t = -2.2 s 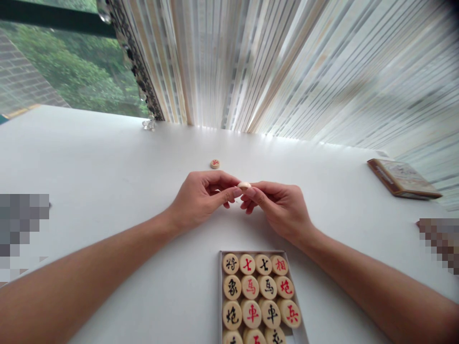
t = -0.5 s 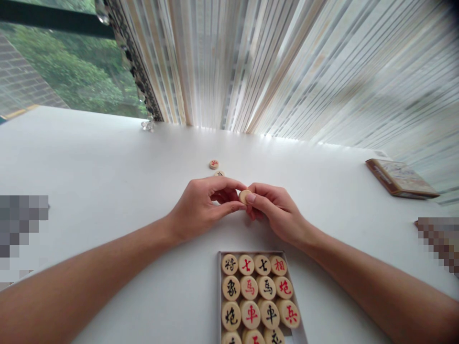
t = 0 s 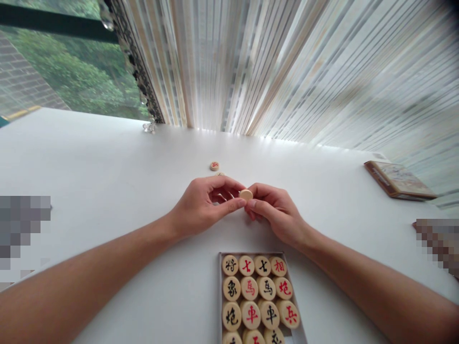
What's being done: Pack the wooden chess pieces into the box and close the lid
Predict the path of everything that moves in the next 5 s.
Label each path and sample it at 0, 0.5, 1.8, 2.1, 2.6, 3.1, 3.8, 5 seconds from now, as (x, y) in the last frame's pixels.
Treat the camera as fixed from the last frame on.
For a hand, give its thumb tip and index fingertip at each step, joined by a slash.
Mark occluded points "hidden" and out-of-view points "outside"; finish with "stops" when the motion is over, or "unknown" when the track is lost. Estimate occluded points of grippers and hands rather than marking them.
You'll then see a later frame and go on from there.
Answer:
wooden chess piece with black character: (246, 195) (244, 201) outside outside outside outside hidden hidden
left hand: (249, 203)/(247, 194) (240, 204)/(245, 202) (243, 214)/(253, 206) (243, 213)/(252, 205) (243, 210)/(252, 205) (244, 211)/(251, 208) (244, 213)/(253, 212) (237, 199)/(243, 198)
right hand: (244, 202)/(247, 209) (243, 209)/(240, 199) outside outside outside outside outside outside

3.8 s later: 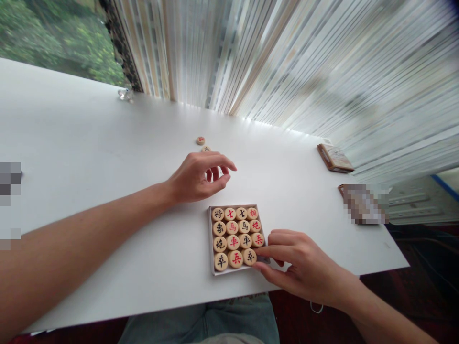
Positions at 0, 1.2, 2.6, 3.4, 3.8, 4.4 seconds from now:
wooden chess piece with black character: (206, 149) (206, 149) (206, 149) (212, 157) (217, 152) (217, 150)
left hand: (228, 175)/(235, 175) (223, 164)/(228, 164) (198, 147)/(204, 141) (207, 155)/(209, 147) (213, 155)/(208, 156) (214, 151)/(213, 155)
right hand: (256, 261)/(255, 264) (261, 256)/(259, 259) (225, 149)/(222, 150) (211, 162)/(210, 157) (214, 159)/(209, 152) (216, 156)/(208, 147)

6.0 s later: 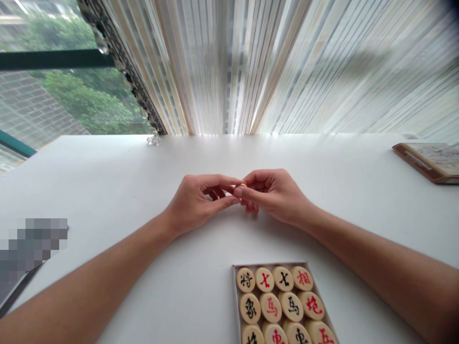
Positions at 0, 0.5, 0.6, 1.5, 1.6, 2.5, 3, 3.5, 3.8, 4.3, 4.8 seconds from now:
wooden chess piece with black character: (240, 188) (239, 188) (239, 188) (236, 180) (236, 180) (237, 182) (237, 181) (237, 182) (237, 182) (236, 184) (237, 186)
left hand: (242, 199)/(243, 185) (242, 194)/(242, 184) (243, 195)/(241, 183) (241, 192)/(236, 175) (242, 192)/(237, 175) (242, 189)/(237, 180) (241, 188)/(236, 178) (241, 186)/(237, 178) (243, 189)/(240, 180) (243, 196)/(241, 176) (239, 191)/(242, 186)
right hand: (232, 197)/(239, 196) (233, 201)/(235, 193) (232, 205)/(235, 191) (235, 190)/(231, 178) (235, 190)/(231, 178) (234, 193)/(232, 180) (235, 192)/(234, 178) (235, 198)/(232, 178) (234, 190)/(230, 185) (233, 188)/(237, 198) (232, 197)/(230, 190)

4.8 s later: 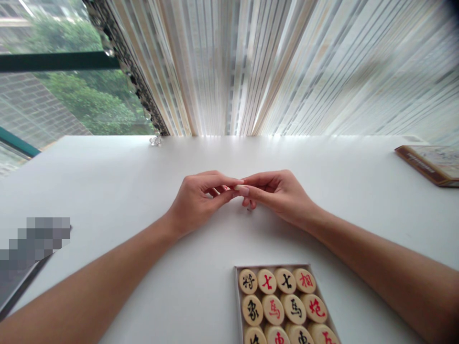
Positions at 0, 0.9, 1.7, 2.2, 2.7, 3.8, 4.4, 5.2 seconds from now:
wooden chess piece with black character: (240, 187) (240, 187) (242, 189) (243, 192) (241, 187) (236, 197) (244, 191) (241, 195)
left hand: (241, 192)/(244, 188) (243, 196)/(243, 179) (247, 199)/(246, 185) (244, 200)/(247, 188) (245, 197)/(244, 182) (236, 195)/(242, 194) (239, 198)/(244, 191) (232, 194)/(241, 195)
right hand: (235, 198)/(232, 191) (238, 186)/(240, 197) (238, 197)/(241, 200) (239, 199)/(243, 203) (239, 200)/(238, 194) (236, 213)/(237, 193) (234, 202)/(240, 198) (239, 207)/(239, 193)

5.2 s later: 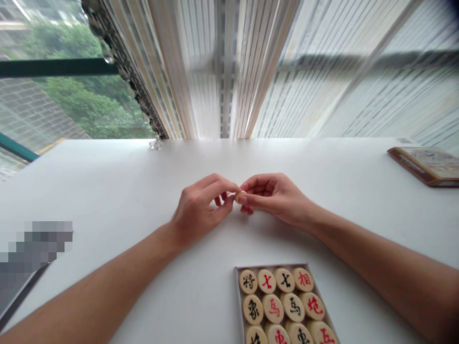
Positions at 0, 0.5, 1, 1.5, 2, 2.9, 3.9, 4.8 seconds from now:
wooden chess piece with black character: (241, 197) (239, 196) (260, 225) outside outside outside outside hidden
wooden chess piece with red character: hidden hidden hidden hidden hidden hidden (222, 191) (232, 190)
left hand: (232, 196)/(241, 197) (236, 198)/(239, 199) (252, 223)/(259, 221) (246, 219)/(259, 217) (246, 218)/(260, 217) (245, 217)/(258, 215) (210, 178)/(219, 168) (239, 194)/(232, 191)
right hand: (239, 209)/(239, 195) (240, 206)/(236, 190) (264, 234)/(258, 227) outside outside outside (328, 281)/(329, 291) (233, 190)/(234, 187)

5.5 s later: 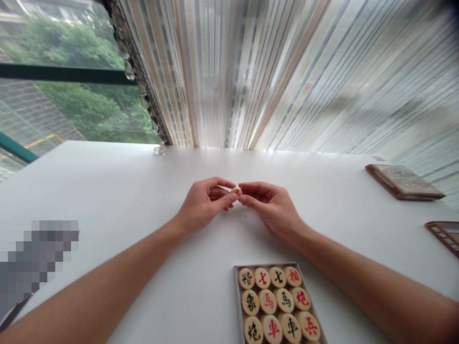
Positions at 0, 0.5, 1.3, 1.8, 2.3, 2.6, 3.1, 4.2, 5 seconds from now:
left hand: (243, 198)/(237, 190) (243, 194)/(236, 193) (246, 199)/(241, 195) (243, 194)/(240, 190) (246, 203)/(241, 189) (249, 207)/(243, 194) (250, 209)/(244, 197) (246, 202)/(240, 188) (245, 197)/(243, 188)
right hand: (237, 199)/(237, 189) (237, 197)/(238, 192) (238, 198)/(240, 192) (241, 193)/(239, 187) (238, 199)/(237, 190) (233, 207)/(237, 197) (237, 200)/(239, 199) (238, 201)/(239, 186) (238, 197)/(237, 186)

